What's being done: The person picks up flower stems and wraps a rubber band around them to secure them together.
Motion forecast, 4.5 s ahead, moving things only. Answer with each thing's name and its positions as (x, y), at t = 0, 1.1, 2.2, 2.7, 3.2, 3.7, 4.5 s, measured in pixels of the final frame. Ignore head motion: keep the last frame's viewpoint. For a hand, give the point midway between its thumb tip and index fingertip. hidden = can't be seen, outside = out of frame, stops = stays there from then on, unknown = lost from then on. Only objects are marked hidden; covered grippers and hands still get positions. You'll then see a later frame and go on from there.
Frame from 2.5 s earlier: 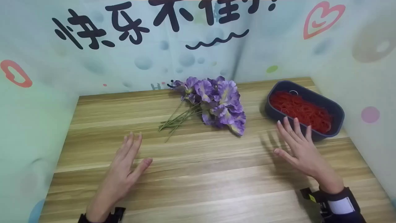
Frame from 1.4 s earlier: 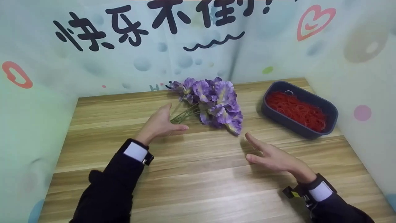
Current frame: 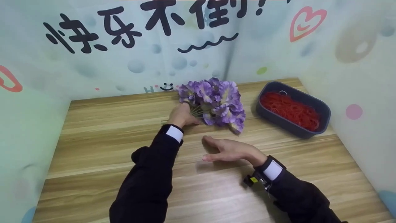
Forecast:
bunch of purple artificial flowers: (209, 107) (208, 84) (172, 107) (158, 115) (155, 118) (145, 120) (139, 118)
left hand: (194, 113) (213, 107) (192, 113) (172, 116) (172, 121) (162, 120) (157, 117)
right hand: (202, 142) (195, 134) (197, 141) (203, 150) (205, 152) (215, 149) (278, 103)

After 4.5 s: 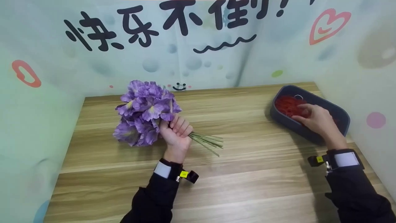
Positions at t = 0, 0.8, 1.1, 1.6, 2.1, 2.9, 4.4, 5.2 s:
bunch of purple artificial flowers: (153, 118) (153, 117) (153, 117) (154, 117) (153, 117) (152, 116) (166, 116) (173, 118)
red rubber band: hidden hidden hidden (297, 109) (252, 129) (228, 138) (218, 141) (215, 144)
left hand: (171, 118) (171, 118) (171, 117) (171, 117) (171, 118) (171, 117) (185, 121) (191, 125)
right hand: (294, 108) (299, 104) (299, 102) (295, 103) (256, 126) (230, 137) (219, 135) (214, 140)

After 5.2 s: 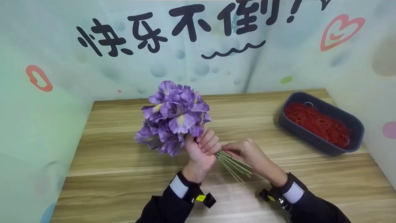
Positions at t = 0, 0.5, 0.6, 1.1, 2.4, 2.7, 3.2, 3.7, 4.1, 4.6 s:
bunch of purple artificial flowers: (180, 124) (166, 125) (162, 126) (157, 128) (177, 125) (181, 126) (178, 126) (168, 126) (162, 126) (160, 126)
red rubber band: (222, 152) (213, 157) (213, 157) (211, 160) (233, 148) (234, 152) (231, 162) (218, 161) stops
left hand: (198, 132) (186, 128) (182, 127) (179, 126) (197, 132) (202, 134) (198, 135) (189, 132) (184, 130) (185, 130)
right hand: (221, 148) (210, 164) (208, 166) (209, 175) (236, 130) (232, 132) (222, 149) (209, 168) (209, 171) (209, 174)

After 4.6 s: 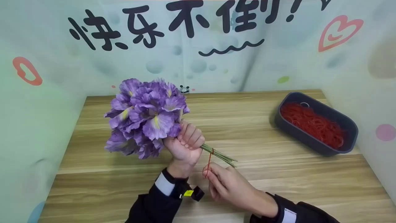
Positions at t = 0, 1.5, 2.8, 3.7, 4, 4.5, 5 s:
bunch of purple artificial flowers: (155, 124) (160, 124) (146, 122) (164, 122) (169, 124) (164, 123) (163, 124)
red rubber band: (210, 159) (224, 151) (220, 150) (222, 157) (224, 160) (221, 157) (220, 155)
left hand: (180, 129) (183, 129) (170, 126) (183, 129) (190, 133) (186, 130) (185, 130)
right hand: (204, 174) (235, 146) (236, 147) (224, 147) (223, 150) (225, 140) (216, 146)

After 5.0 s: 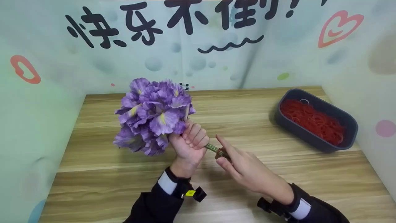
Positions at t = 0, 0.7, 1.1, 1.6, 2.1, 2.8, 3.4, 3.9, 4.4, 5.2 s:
bunch of purple artificial flowers: (162, 121) (160, 120) (159, 120) (157, 119) (160, 116) (176, 94) (202, 85) (220, 96) (220, 107) (214, 119)
red rubber band: (220, 152) (217, 153) (216, 152) (214, 151) (215, 151) (226, 144) (225, 148) (222, 153) (220, 157) (216, 163)
left hand: (185, 127) (183, 127) (183, 126) (180, 125) (181, 123) (214, 115) (210, 120) (216, 128) (215, 131) (210, 141)
right hand: (216, 143) (214, 155) (216, 157) (215, 158) (217, 157) (225, 150) (221, 155) (218, 158) (218, 161) (219, 170)

